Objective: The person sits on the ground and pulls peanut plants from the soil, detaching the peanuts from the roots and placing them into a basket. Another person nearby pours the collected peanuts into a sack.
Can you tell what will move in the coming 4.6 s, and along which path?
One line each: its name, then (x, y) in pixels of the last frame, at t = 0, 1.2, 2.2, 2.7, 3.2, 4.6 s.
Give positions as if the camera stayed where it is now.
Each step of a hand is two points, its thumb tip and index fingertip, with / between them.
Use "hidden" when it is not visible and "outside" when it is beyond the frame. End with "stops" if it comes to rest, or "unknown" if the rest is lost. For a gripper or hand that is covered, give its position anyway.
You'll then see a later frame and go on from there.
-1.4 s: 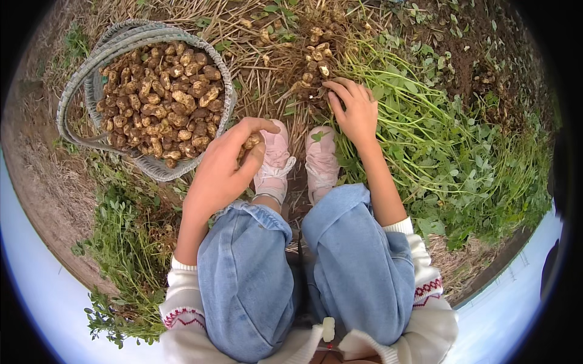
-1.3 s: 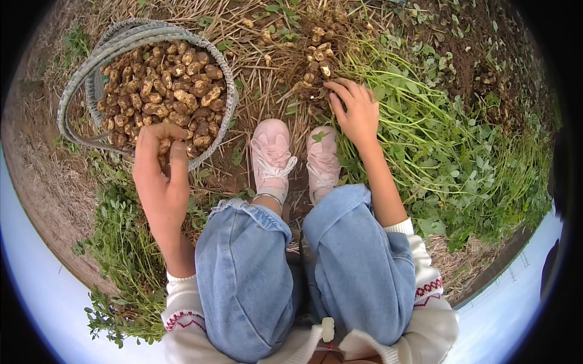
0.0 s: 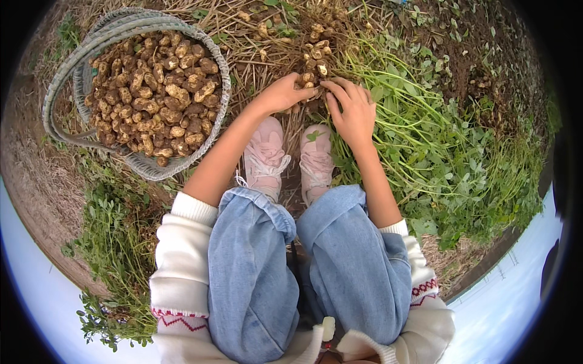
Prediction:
left hand: (316, 90)/(308, 94) (305, 80)/(297, 71) (325, 75)/(315, 67) (328, 75)/(317, 59) (324, 80)/(317, 69) (325, 82)/(322, 61)
right hand: (330, 95)/(328, 83) (328, 93)/(323, 80) (331, 95)/(328, 82) (332, 96)/(329, 86) (331, 97)/(326, 87) (326, 74)/(326, 67)

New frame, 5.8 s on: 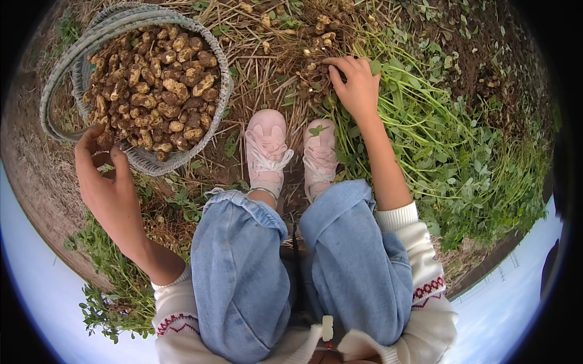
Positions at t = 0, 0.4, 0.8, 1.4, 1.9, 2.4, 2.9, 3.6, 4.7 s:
handful of peanuts: hidden hidden hidden hidden hidden hidden hidden (293, 80) (300, 92)
left hand: (114, 149)/(101, 128) (312, 109)/(310, 97) (320, 99)/(314, 87) (301, 126)/(301, 122) (310, 112)/(303, 97) (298, 151)/(296, 141) (136, 117)/(115, 100) (295, 92)/(291, 76) (310, 87)/(306, 87)

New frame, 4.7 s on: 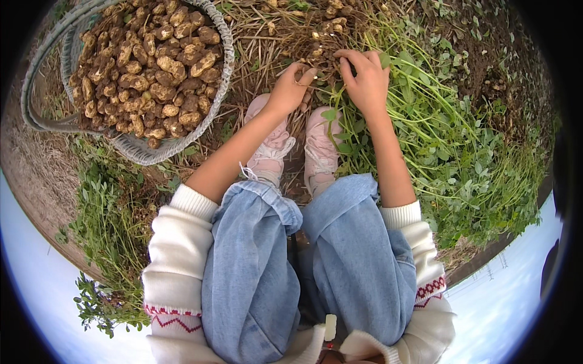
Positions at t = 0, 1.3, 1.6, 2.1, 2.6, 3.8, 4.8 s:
handful of peanuts: (304, 76) hidden hidden (305, 97) (287, 134) hidden hidden
left hand: (315, 72)/(310, 72) (308, 89)/(300, 71) (306, 93)/(303, 75) (308, 105)/(301, 93) (287, 142)/(286, 131) (319, 57)/(305, 45) (313, 55)/(303, 53)

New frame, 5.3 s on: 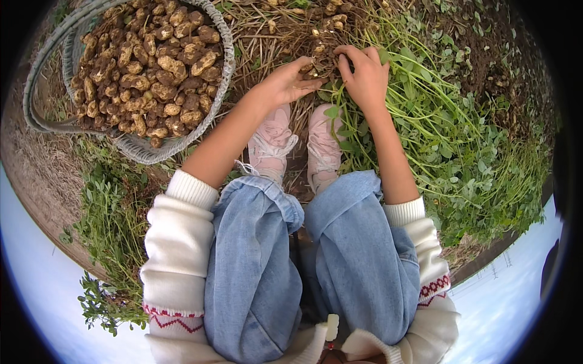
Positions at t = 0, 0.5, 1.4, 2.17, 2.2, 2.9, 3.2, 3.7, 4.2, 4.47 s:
handful of peanuts: (308, 70) (306, 64) (297, 84) (147, 150) (149, 145) (242, 132) (269, 161) (63, 136) hidden hidden
small leafy sprig: hidden hidden (336, 95) (198, 52) (202, 53) hidden hidden hidden hidden hidden
left hand: (313, 60)/(313, 65) (321, 66)/(314, 65) (316, 86)/(315, 85) (192, 147)/(181, 127) (177, 139)/(168, 122) (275, 146)/(275, 124) (302, 190)/(295, 165) (82, 104)/(58, 90) (287, 116)/(299, 104) (329, 104)/(334, 99)
right hand: (343, 58)/(340, 54) (343, 58)/(339, 54) (345, 59)/(343, 56) (345, 58)/(344, 54) (344, 58)/(343, 54) (300, 125)/(295, 108) (307, 101)/(302, 93) (467, 44)/(506, 50) (359, 90)/(354, 68) (366, 92)/(360, 70)

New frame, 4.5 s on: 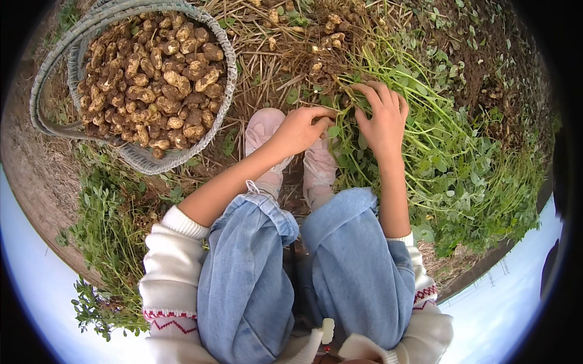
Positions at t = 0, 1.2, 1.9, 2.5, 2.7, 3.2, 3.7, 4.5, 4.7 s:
handful of peanuts: hidden hidden hidden hidden hidden hidden (327, 107) (290, 134) (277, 143)
left hand: (327, 120)/(332, 115) (320, 134)/(324, 130) (342, 91)/(335, 87) (340, 88)/(329, 81) (334, 86)/(326, 76) (338, 97)/(332, 80) (334, 86)/(339, 92) (302, 95)/(301, 98) (287, 122)/(293, 119)
right hand: (363, 109)/(358, 88) (377, 93)/(378, 84) (372, 95)/(373, 86) (371, 97)/(371, 87) stops

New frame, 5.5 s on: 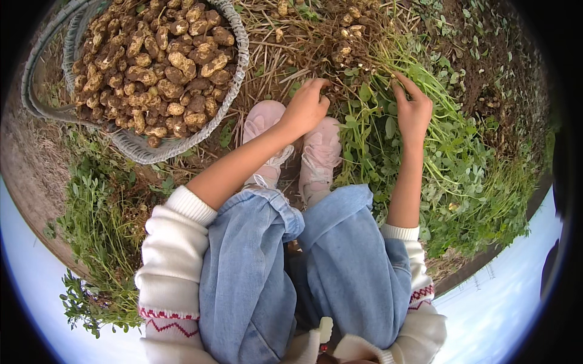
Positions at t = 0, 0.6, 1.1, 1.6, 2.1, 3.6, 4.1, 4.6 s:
handful of peanuts: hidden (343, 88) (344, 89) (343, 92) (340, 90) (85, 83) hidden hidden
left hand: (324, 95)/(326, 83) (339, 78)/(340, 78) (344, 77)/(348, 81) (349, 84)/(345, 85) (346, 78)/(348, 81) (102, 60)/(86, 50) (281, 87)/(292, 68) (364, 92)/(351, 73)
right hand: (395, 84)/(396, 73) (407, 72)/(409, 63) (405, 74)/(406, 66) (403, 75)/(404, 66) (402, 76)/(403, 66) (393, 76)/(395, 64) stops

